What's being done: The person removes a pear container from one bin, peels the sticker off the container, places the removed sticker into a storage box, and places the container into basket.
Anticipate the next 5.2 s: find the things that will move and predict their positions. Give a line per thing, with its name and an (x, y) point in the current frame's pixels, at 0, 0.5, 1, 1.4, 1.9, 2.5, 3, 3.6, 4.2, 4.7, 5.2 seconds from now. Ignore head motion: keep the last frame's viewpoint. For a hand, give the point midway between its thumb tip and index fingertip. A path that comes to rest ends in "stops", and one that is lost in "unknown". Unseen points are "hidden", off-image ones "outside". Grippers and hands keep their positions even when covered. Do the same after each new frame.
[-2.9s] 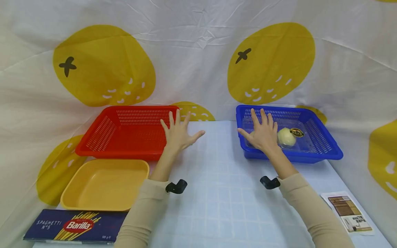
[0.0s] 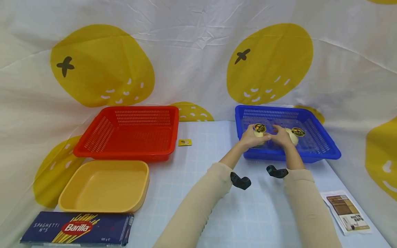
clear plastic pear container: (260, 134) (260, 133) (259, 133) (260, 130) (263, 127) (260, 127) (256, 134) (243, 141) (221, 148) (211, 161) (206, 170)
round black and yellow sticker: (260, 128) (259, 127) (259, 127) (261, 123) (268, 118) (264, 118) (258, 123) (244, 130) (222, 139) (211, 152) (206, 161)
left hand: (263, 131) (262, 130) (261, 130) (261, 128) (261, 129) (254, 131) (244, 135) (226, 142) (203, 150) (195, 161) (191, 168)
right hand: (271, 129) (272, 129) (273, 129) (274, 126) (282, 122) (280, 123) (275, 130) (260, 138) (238, 148) (226, 161) (219, 169)

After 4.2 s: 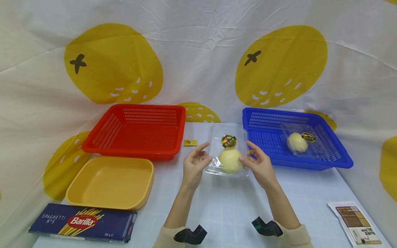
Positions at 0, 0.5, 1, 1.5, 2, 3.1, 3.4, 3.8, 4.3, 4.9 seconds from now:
clear plastic pear container: (228, 150) (216, 163) (211, 172) stops
round black and yellow sticker: (229, 141) (217, 154) (212, 162) stops
left hand: (209, 152) (200, 162) (196, 169) (195, 171) (201, 160) (207, 158) (208, 159) (208, 160) (209, 163) (209, 164)
right hand: (244, 151) (232, 164) (225, 171) stops

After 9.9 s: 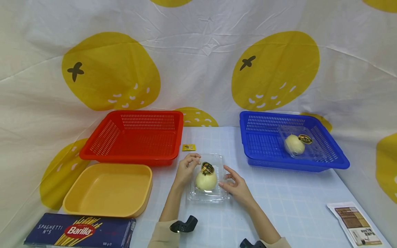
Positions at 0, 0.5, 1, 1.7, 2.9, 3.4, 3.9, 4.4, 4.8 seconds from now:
round black and yellow sticker: (207, 169) (208, 168) (208, 169) (206, 169) (204, 168) (202, 166) (202, 163) (195, 165) (172, 169)
left hand: (198, 164) (205, 165) (204, 165) (202, 166) (201, 165) (200, 164) (197, 163) (189, 164) (165, 169)

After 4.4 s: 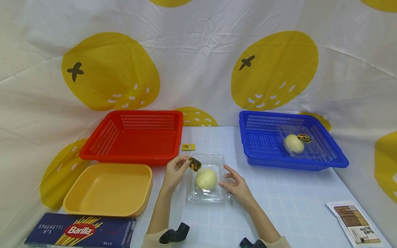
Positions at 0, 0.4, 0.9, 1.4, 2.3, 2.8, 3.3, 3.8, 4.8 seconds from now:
round black and yellow sticker: (195, 165) (172, 169) (125, 176) (99, 182) (107, 185) stops
left hand: (189, 164) (165, 168) (115, 178) (88, 184) (98, 186) (99, 184) (98, 181) (101, 175) (176, 171)

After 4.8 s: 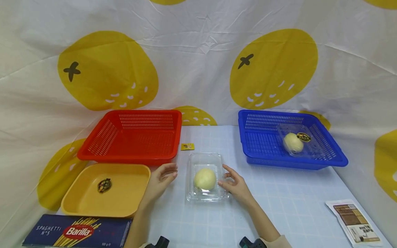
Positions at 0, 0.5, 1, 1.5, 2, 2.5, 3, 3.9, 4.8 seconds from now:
clear plastic pear container: (206, 178) (206, 178) (206, 178) (206, 169) (198, 149) (184, 135) (166, 130) (143, 128) (132, 131)
left hand: (175, 171) (190, 176) (191, 178) (189, 169) (180, 151) (165, 138) (147, 132) (122, 134) (111, 135)
right hand: (220, 176) (220, 176) (221, 176) (221, 168) (216, 148) (200, 135) (181, 130) (154, 130) (142, 134)

